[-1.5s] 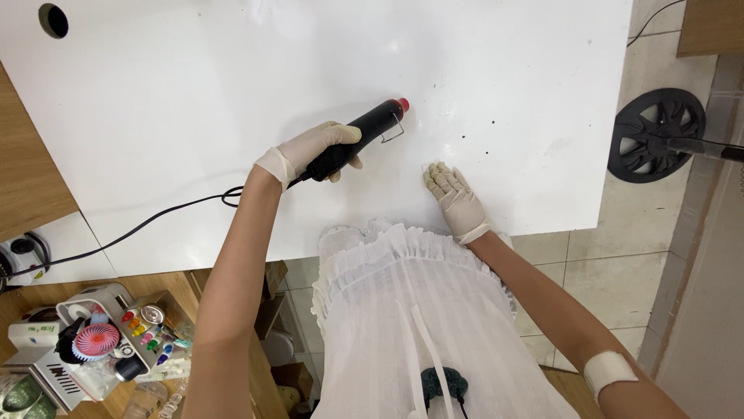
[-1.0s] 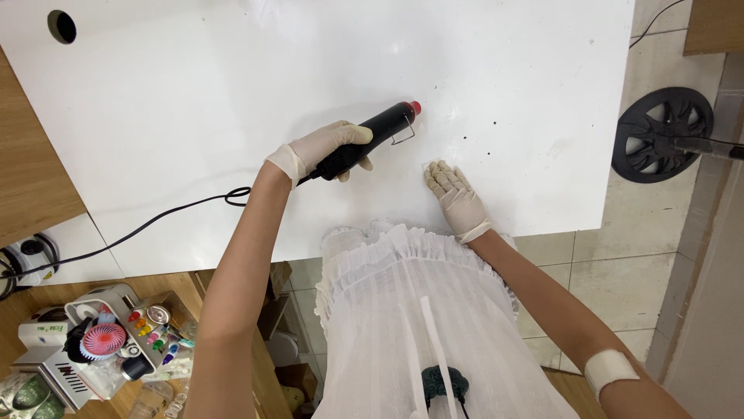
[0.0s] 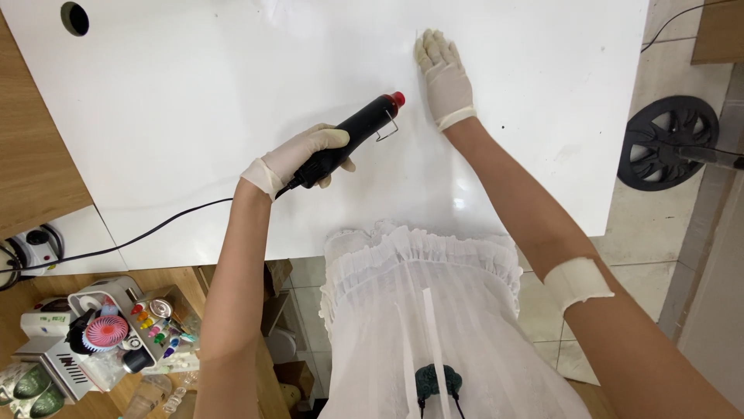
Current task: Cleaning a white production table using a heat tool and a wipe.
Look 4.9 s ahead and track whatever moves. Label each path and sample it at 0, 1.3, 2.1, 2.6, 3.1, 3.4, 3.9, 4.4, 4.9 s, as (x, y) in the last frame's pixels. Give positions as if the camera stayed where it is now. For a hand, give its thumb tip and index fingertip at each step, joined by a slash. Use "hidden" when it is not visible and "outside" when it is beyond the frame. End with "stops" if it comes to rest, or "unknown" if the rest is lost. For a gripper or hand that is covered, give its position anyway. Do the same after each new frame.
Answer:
black heat gun with red nozzle: (351, 136) (359, 157) (375, 172) (368, 163) (380, 172) (384, 182) (382, 176) (390, 168) (394, 95)
small white wipe: (423, 45) (452, 177) (457, 215) (432, 156) (485, 203) (482, 217) (465, 194) (402, 192) (446, 224)
left hand: (346, 138)/(348, 144) (353, 155)/(354, 160) (370, 190)/(365, 178) (371, 189)/(357, 171) (380, 195)/(364, 183) (382, 207)/(364, 189) (382, 202)/(364, 190) (391, 196)/(373, 175) (390, 125)/(368, 79)
right hand: (434, 69)/(420, 35) (459, 200)/(448, 173) (464, 237)/(450, 212) (442, 179)/(427, 153) (474, 235)/(481, 196) (463, 245)/(476, 211) (477, 218)/(463, 191) (409, 208)/(399, 186) (461, 228)/(452, 214)

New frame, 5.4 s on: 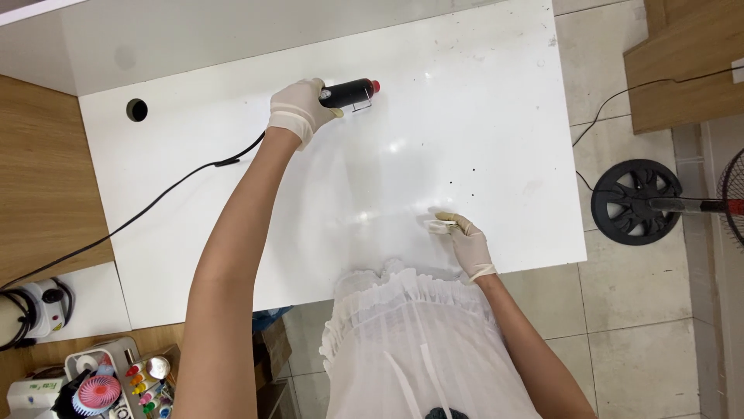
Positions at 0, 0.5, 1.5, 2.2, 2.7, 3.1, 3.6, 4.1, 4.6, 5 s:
black heat gun with red nozzle: (332, 97) (338, 100) (347, 95) (343, 90) (349, 92) (353, 91) (355, 86) (343, 105) (326, 109) (326, 103)
small white wipe: (439, 226) (432, 204) (430, 195) (429, 195) (429, 195) (428, 195) (431, 179) (416, 161) (409, 42) (395, 92)
left hand: (340, 116)/(320, 100) (345, 118)/(329, 97) (351, 111)/(334, 92) (350, 103)/(329, 91) (354, 107)/(334, 96) (360, 106)/(338, 94) (360, 101)/(339, 87) (348, 117)/(328, 95) (332, 124)/(307, 104) (330, 118)/(307, 97)
right hand: (452, 230)/(437, 218) (444, 208)/(431, 197) (443, 200)/(430, 188) (442, 199)/(429, 189) (440, 200)/(428, 188) (441, 199)/(428, 188) (442, 192)/(432, 176) (424, 183)/(411, 160) (422, 62)/(402, 39) (411, 107)/(390, 89)

